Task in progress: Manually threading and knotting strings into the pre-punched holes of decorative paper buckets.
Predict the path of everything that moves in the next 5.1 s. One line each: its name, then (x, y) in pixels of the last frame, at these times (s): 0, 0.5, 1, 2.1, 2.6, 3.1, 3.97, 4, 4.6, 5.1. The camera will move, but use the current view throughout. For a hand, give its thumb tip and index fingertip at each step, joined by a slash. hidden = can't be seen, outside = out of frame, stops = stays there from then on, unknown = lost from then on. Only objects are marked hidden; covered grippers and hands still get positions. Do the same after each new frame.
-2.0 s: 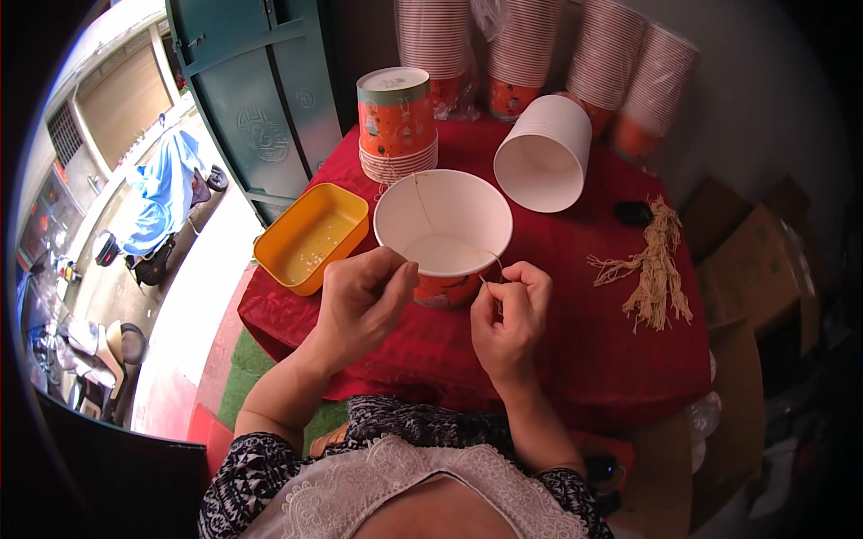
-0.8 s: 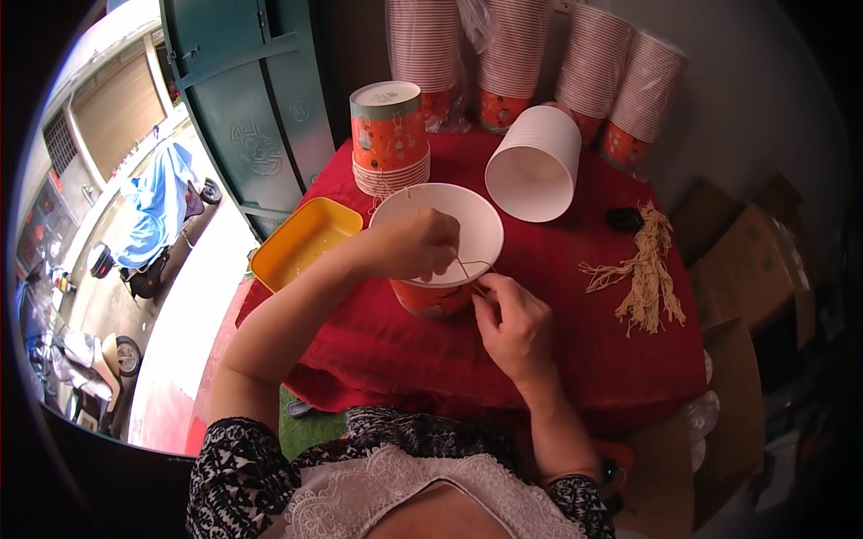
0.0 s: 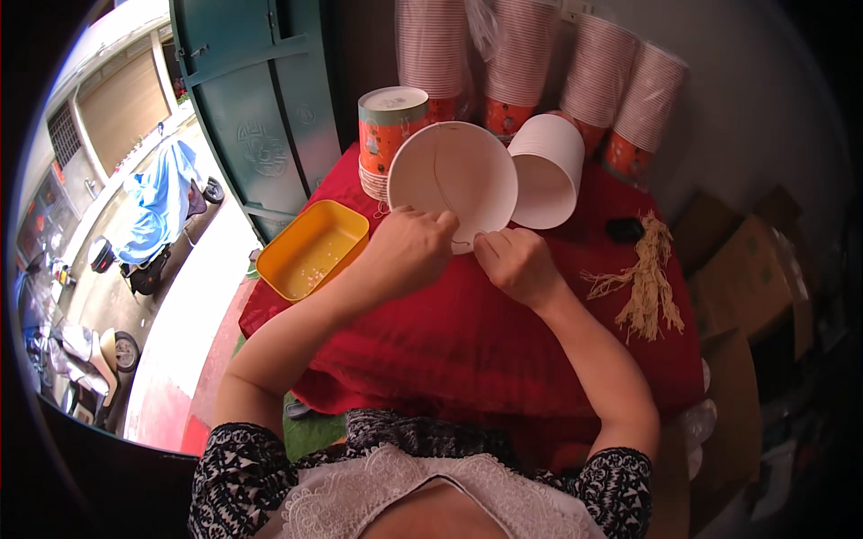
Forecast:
orange patterned paper bucket: (452, 186) (446, 218) (452, 223) (448, 222) stops
thin tan string: (440, 186) hidden hidden (445, 242) (431, 307) (428, 310) (424, 303) (424, 303) (431, 311) (435, 313)
left hand: (442, 243)/(440, 235) (447, 277)/(445, 271) (467, 270)/(464, 272) (474, 279)/(475, 274) (474, 276)/(466, 272) (470, 276)/(469, 275) (467, 273)/(465, 272) (467, 274)/(465, 272) (471, 272)/(476, 265) (467, 274)/(466, 263)
right hand: (484, 249)/(492, 256) (479, 280)/(480, 278) (483, 284)/(481, 273) (457, 293)/(445, 280) (484, 268)/(480, 259) (483, 270)/(483, 266) (481, 271)/(484, 268) (481, 269)/(484, 267) (483, 269)/(482, 261) (483, 269)/(480, 257)

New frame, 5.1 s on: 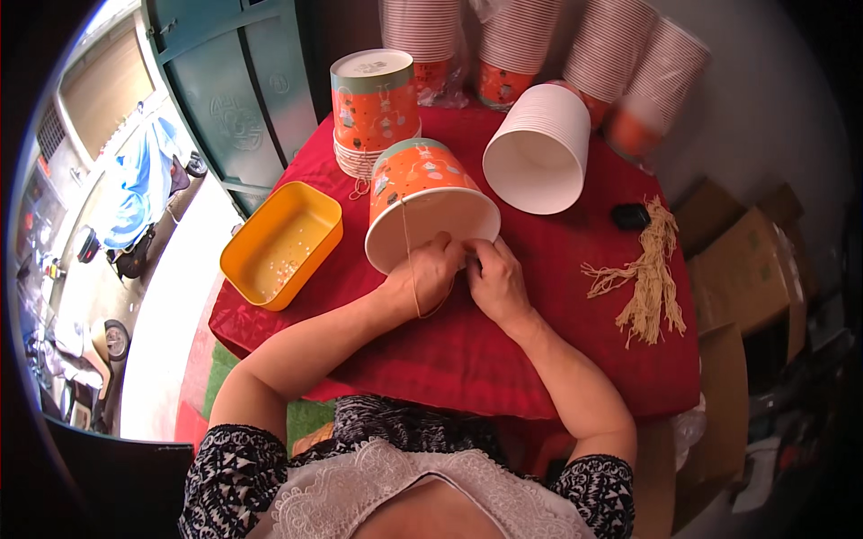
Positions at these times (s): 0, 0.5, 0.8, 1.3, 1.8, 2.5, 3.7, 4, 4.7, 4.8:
thin tan string: (418, 307) (416, 305) (416, 306) (414, 308) (416, 307) (404, 292) (434, 299) (432, 299) (441, 277) (442, 277)
left hand: (455, 263)/(454, 250) (457, 257)/(452, 247) (458, 261)/(454, 252) (458, 264)/(451, 255) (450, 259)/(447, 255) (457, 260)/(446, 268) (455, 274)/(455, 267) stops
right hand: (472, 258)/(469, 245) (476, 253)/(465, 235) (478, 255)/(464, 237) (473, 260)/(471, 252) (470, 275)/(473, 270) (475, 279)/(471, 270) (470, 272)/(471, 271) (477, 264)/(483, 250) (491, 271)/(491, 261) (489, 268)/(490, 259)

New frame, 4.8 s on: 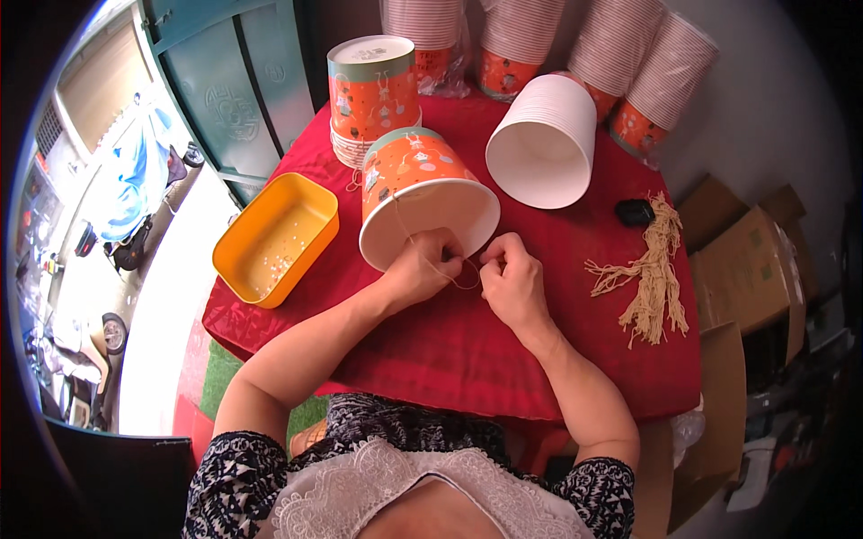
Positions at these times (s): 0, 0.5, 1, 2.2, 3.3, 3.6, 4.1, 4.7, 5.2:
orange patterned paper bucket: (425, 194) (425, 196) (423, 196) (423, 196) (422, 194) (418, 194) (413, 194) (431, 192) (446, 170)
thin tan string: (441, 272) (433, 269) (430, 266) (430, 262) (427, 260) (422, 255) (424, 254) (433, 260) (463, 282)
left hand: (454, 260)/(455, 257) (459, 257)/(457, 257) (458, 244)/(457, 254) (447, 261)/(449, 261) (448, 269)/(448, 267) (439, 259)/(439, 259) (439, 254)/(434, 259) (444, 269)/(449, 263) (370, 191)/(365, 176)
right hand: (490, 264)/(491, 255) (470, 259)/(473, 253) (466, 254)/(470, 254) (463, 261)/(467, 258) (462, 258)/(462, 256) (467, 263)/(469, 264) (474, 268)/(477, 268) (482, 234)/(481, 256) (511, 220)/(499, 238)

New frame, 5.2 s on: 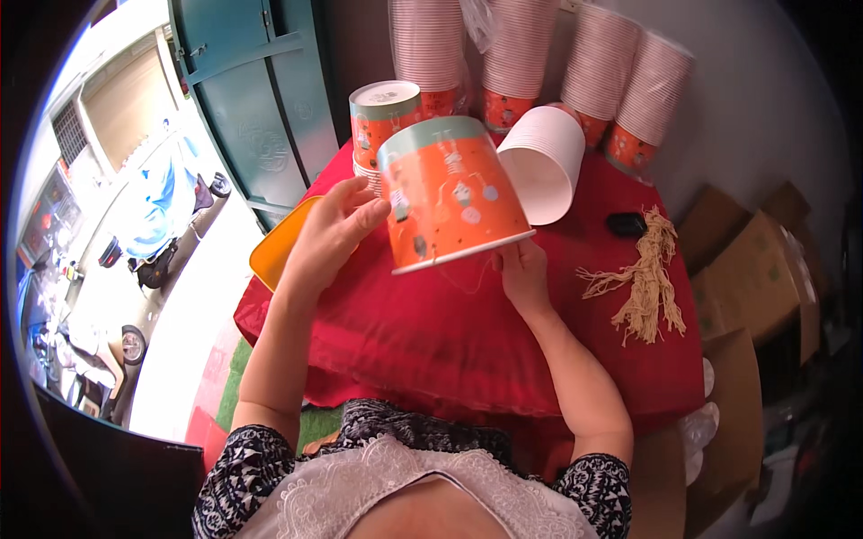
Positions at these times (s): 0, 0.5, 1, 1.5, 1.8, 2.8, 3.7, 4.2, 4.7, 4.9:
orange patterned paper bucket: (449, 193) (401, 185) (371, 187) (278, 110) (298, 103) (378, 83) (390, 112) (391, 115) stops
thin tan string: (465, 288) (421, 299) (403, 260) (304, 173) hidden hidden hidden hidden hidden hidden
left hand: (384, 200)/(382, 195) (360, 174)/(384, 167) (350, 186)/(319, 165) (283, 116)/(224, 106) (298, 106)/(254, 101) (366, 85)/(341, 60) (387, 120)/(355, 77) (403, 103)/(360, 62) (403, 102)/(359, 65) (403, 106)/(357, 71)
right hand: (504, 233)/(496, 250) (493, 233)/(507, 205) (412, 259)/(418, 273) (491, 246)/(493, 252) (491, 255)/(495, 261) (476, 272)/(482, 278) unknown

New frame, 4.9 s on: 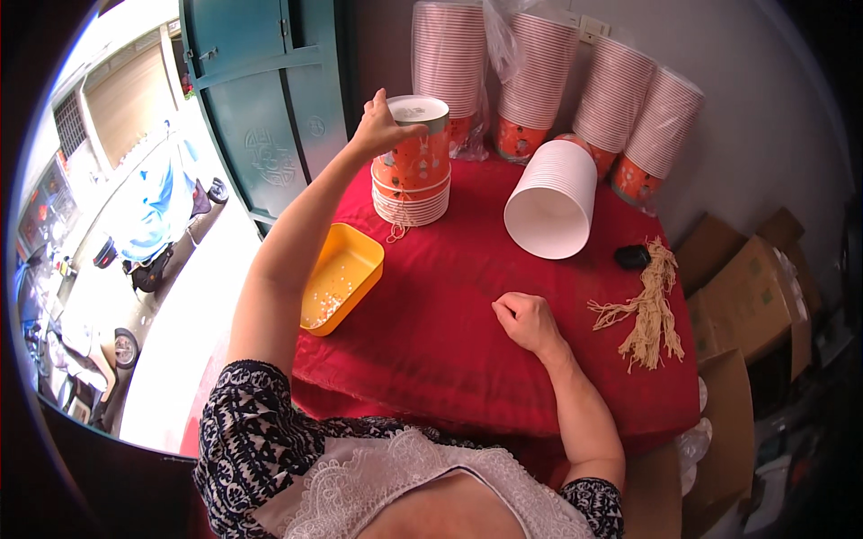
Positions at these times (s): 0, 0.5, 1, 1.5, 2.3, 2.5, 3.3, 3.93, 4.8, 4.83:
orange patterned paper bucket: (547, 220) (547, 220) (547, 220) (547, 220) (542, 219) (542, 218) (551, 225) (549, 235) (503, 261) (503, 263)
left hand: (425, 132)/(377, 91) (423, 137)/(376, 98) (421, 142)/(373, 101) (420, 145)/(374, 101) (502, 217)/(489, 219) (503, 215)/(494, 218) (507, 217)/(503, 217) (464, 221)/(475, 208) (500, 249)/(505, 214) (501, 251)/(507, 216)
right hand: (498, 304)/(503, 308) (497, 305)/(502, 308) (491, 307)/(499, 312) (490, 306)/(495, 311) (571, 245)/(582, 250) (571, 240)/(581, 248) (577, 249)/(581, 256) (567, 280)/(557, 283) (544, 271)/(537, 276) (543, 273)/(534, 276)

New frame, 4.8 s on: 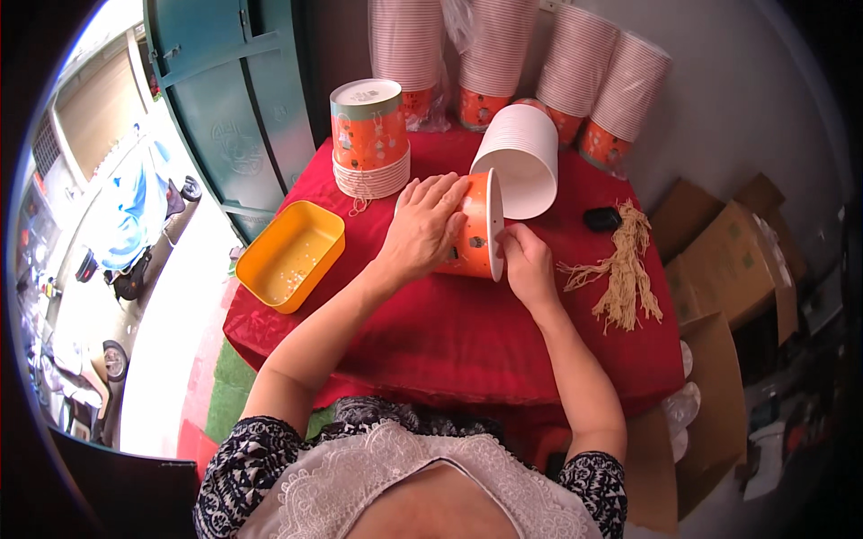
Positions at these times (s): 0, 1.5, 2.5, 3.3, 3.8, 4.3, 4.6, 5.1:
orange patterned paper bucket: (462, 225) (473, 242) (465, 243) (424, 206) (445, 216) (447, 214) (446, 215) (448, 205)
left hand: (460, 214)/(464, 178) (446, 291)/(442, 278) (411, 283)/(407, 276) (313, 232)/(313, 210) (415, 249)/(425, 215) (417, 258)/(429, 234) (416, 262)/(429, 237) (428, 250)/(439, 222)
right hand: (506, 234)/(499, 239) (452, 299)/(455, 293) (445, 301)/(451, 294) (456, 251)/(464, 248) (529, 265)/(531, 263) (572, 261)/(575, 261) (563, 259)/(566, 259) (491, 281)/(493, 278)

